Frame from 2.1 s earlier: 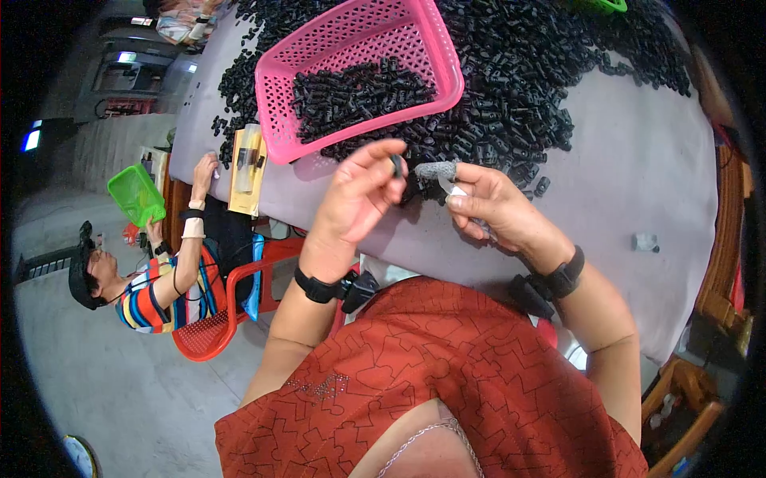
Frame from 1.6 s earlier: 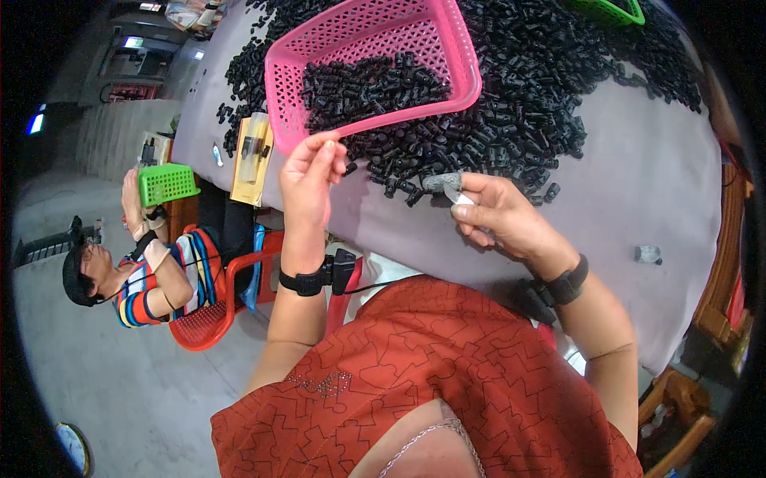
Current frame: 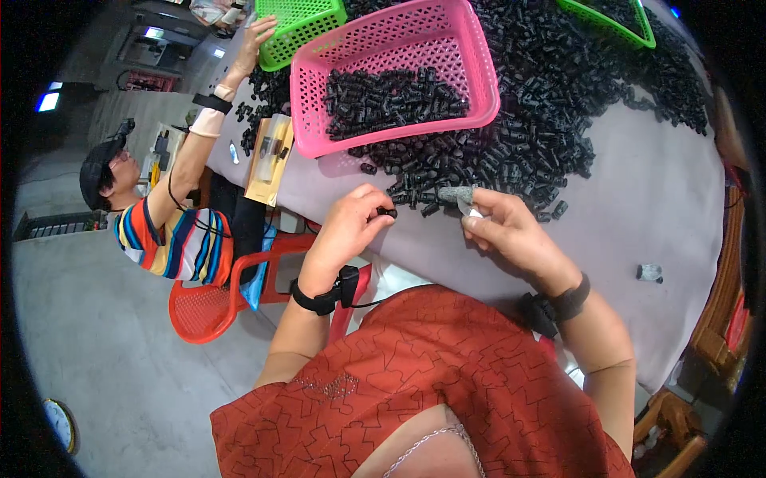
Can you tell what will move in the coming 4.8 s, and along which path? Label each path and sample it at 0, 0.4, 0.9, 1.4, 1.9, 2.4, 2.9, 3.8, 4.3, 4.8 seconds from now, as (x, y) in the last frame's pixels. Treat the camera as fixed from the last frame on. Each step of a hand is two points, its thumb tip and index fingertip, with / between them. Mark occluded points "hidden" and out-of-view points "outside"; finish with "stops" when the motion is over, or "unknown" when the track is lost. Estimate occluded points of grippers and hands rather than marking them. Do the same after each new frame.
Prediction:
small black plastic part: (387, 213) (423, 202) (453, 191) (449, 201) (449, 205) (449, 206) (450, 205) (438, 196) (446, 204) (444, 205)
left hand: (389, 221)/(389, 209) (417, 212)/(420, 197) (441, 184)/(455, 173) (439, 194)/(453, 185) (440, 196)/(456, 183) (440, 196)/(457, 180) (442, 195)/(459, 182) (424, 190)/(438, 179) (437, 195)/(446, 184) (437, 197)/(448, 185)
right hand: (463, 218)/(473, 227) (466, 215)/(454, 198) (468, 212)/(456, 171) (465, 223)/(445, 196) (466, 216)/(446, 197) (465, 218)/(443, 190) (466, 213)/(448, 195) (465, 214)/(451, 182) (460, 226)/(444, 195) (461, 223)/(442, 199)

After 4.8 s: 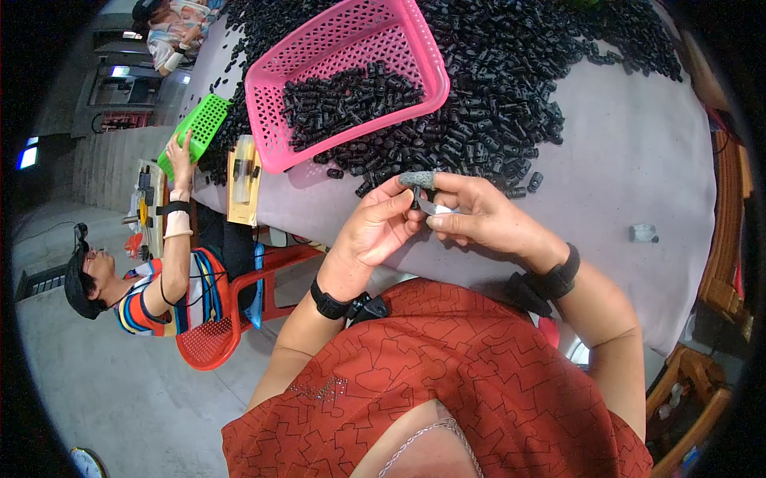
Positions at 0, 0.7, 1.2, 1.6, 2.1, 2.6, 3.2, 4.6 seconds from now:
small trimming knife with white-wrapped handle: (440, 212) (442, 213) (441, 212) (444, 207) (443, 213) (451, 190) stops
small black plastic part: (415, 198) (417, 199) (419, 202) (423, 206) (426, 204) (398, 163) hidden hidden
left hand: (406, 192)/(416, 177) (407, 193)/(416, 178) (408, 198)/(420, 175) (410, 201)/(427, 177) (417, 195)/(425, 177) (386, 165)/(395, 142) (376, 179)/(376, 165) (398, 181)/(397, 173)
right hand: (430, 218)/(410, 195) (433, 218)/(413, 201) (433, 219)/(409, 192) (434, 216)/(415, 199) (434, 222)/(411, 192) (443, 199)/(423, 177) (438, 208)/(437, 205) (438, 199)/(427, 188)

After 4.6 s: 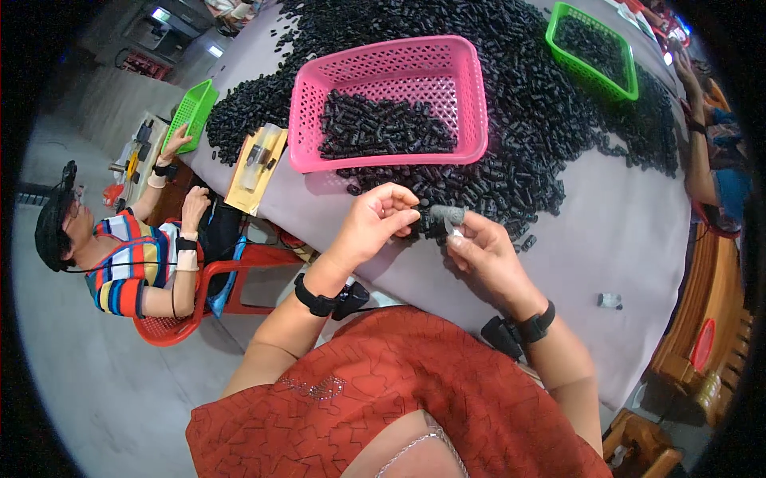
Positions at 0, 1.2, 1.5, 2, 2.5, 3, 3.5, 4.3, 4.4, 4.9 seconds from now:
small trimming knife with white-wrapped handle: (456, 234) (450, 243) (454, 239) (453, 242) (453, 243) (453, 243) (468, 223) stops
small black plastic part: (418, 213) (431, 230) (432, 230) (432, 234) (432, 237) (432, 237) (420, 219) hidden hidden hidden
left hand: (413, 213)/(414, 206) (421, 222)/(436, 207) (421, 223)/(437, 207) (425, 226)/(441, 207) (426, 228)/(441, 207) (427, 228)/(443, 208) (412, 212)/(427, 204) (373, 123)/(364, 92) (383, 142)/(375, 109) (397, 230)/(403, 212)
right hand: (449, 238)/(440, 226) (444, 247)/(432, 225) (444, 246)/(435, 236) (443, 249)/(434, 233) (445, 250)/(434, 234) (446, 250)/(432, 232) (461, 222)/(450, 208) (457, 227)/(445, 215) (458, 226)/(447, 216) (455, 229)/(443, 209)

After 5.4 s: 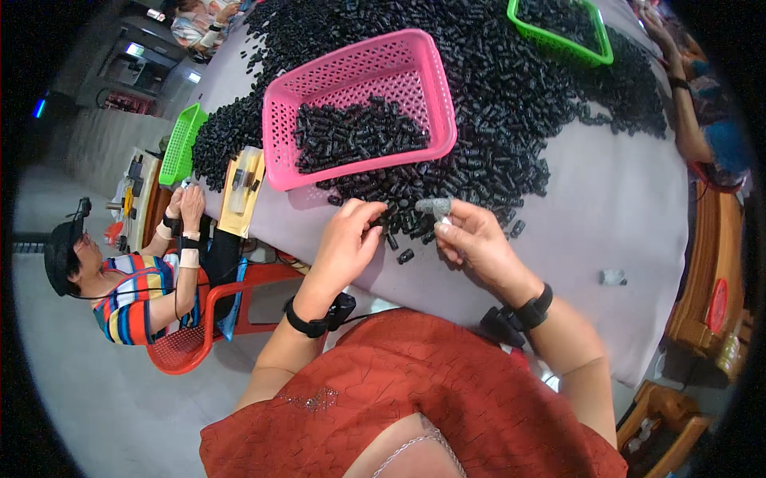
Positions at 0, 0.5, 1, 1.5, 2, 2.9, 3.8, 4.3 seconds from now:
small trimming knife with white-wrapped handle: (444, 222) (447, 225) (437, 231) (433, 247) stops
small black plastic part: (382, 220) (403, 223) (406, 220) (416, 232) stops
left hand: (377, 229)/(383, 208) (396, 222)/(402, 209) (395, 217)/(407, 203) (405, 222)/(416, 207) stops
right hand: (437, 224)/(426, 217) (441, 228)/(428, 216) (434, 234)/(422, 219) (426, 253)/(414, 217) (425, 250)/(412, 227) stops

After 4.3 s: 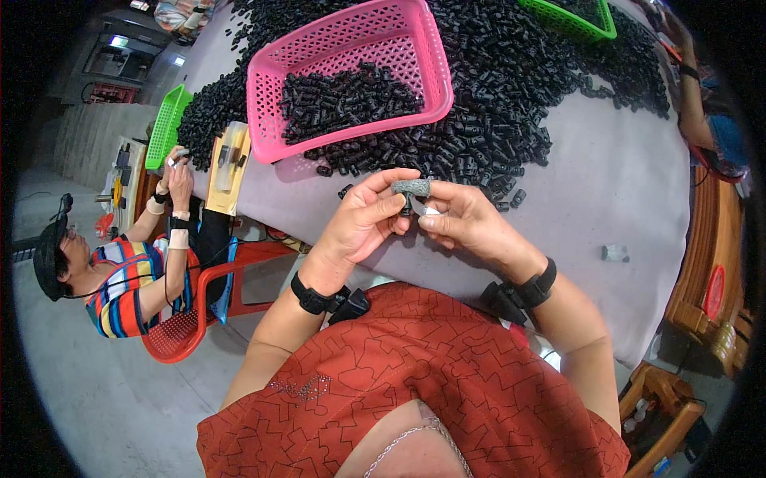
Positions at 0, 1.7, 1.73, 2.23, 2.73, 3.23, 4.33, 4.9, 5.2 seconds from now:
small trimming knife with white-wrapped handle: (430, 213) (435, 197) (435, 198) (435, 199) (432, 204) (429, 209) stops
small black plastic part: (398, 227) (398, 227) (398, 227) (400, 222) (391, 206) (386, 188) (409, 201) stops
left hand: (399, 194)/(414, 171) (313, 128)/(315, 104) (319, 140)/(322, 118) (400, 226)/(397, 215) (388, 209)/(391, 197) (373, 188)/(388, 176) (394, 201)/(405, 193) (389, 195)/(397, 190) (391, 196)/(401, 191)
right hand: (419, 220)/(403, 198) (426, 202)/(414, 195) (426, 203)/(414, 195) (426, 201)/(416, 197) (422, 209)/(416, 203) (420, 216)/(409, 193) (418, 220)/(405, 192) stops

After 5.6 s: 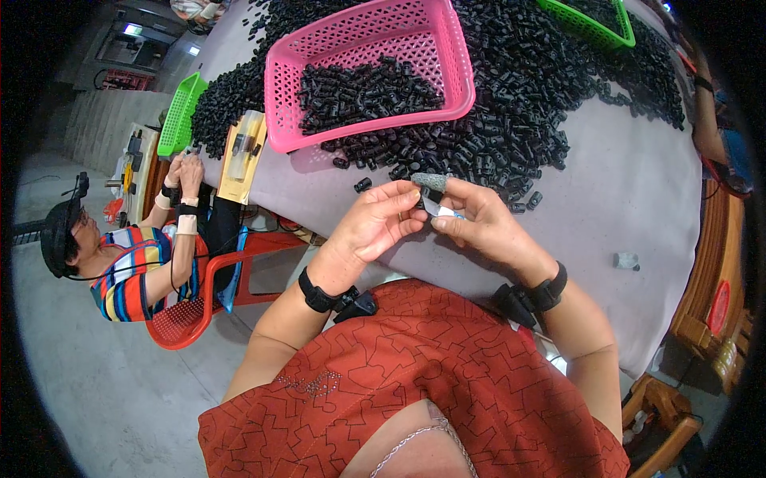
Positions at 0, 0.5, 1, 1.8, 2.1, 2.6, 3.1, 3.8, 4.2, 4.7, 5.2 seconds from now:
small trimming knife with white-wrapped handle: (444, 213) (453, 196) (450, 198) (441, 213) (441, 215) (440, 215) (444, 212) (442, 217) (444, 212) (445, 210) (448, 202)
left hand: (408, 192)/(418, 188) (406, 194)/(421, 185) (398, 187)/(415, 179) (402, 191)/(421, 172) (408, 191)/(428, 173) (409, 192)/(428, 174) (411, 194)/(428, 174) (410, 193)/(429, 175) (412, 196)/(430, 177) (413, 193)/(431, 175) (338, 107)/(348, 83)
right hand: (435, 220)/(420, 191) (443, 199)/(437, 194) (441, 203)/(434, 198) (434, 218)/(422, 188) (433, 223)/(418, 189) (432, 220)/(419, 200) (434, 218)/(426, 209) (432, 224)/(416, 194) (434, 221)/(419, 198) (434, 218)/(421, 199) (439, 206)/(428, 196)

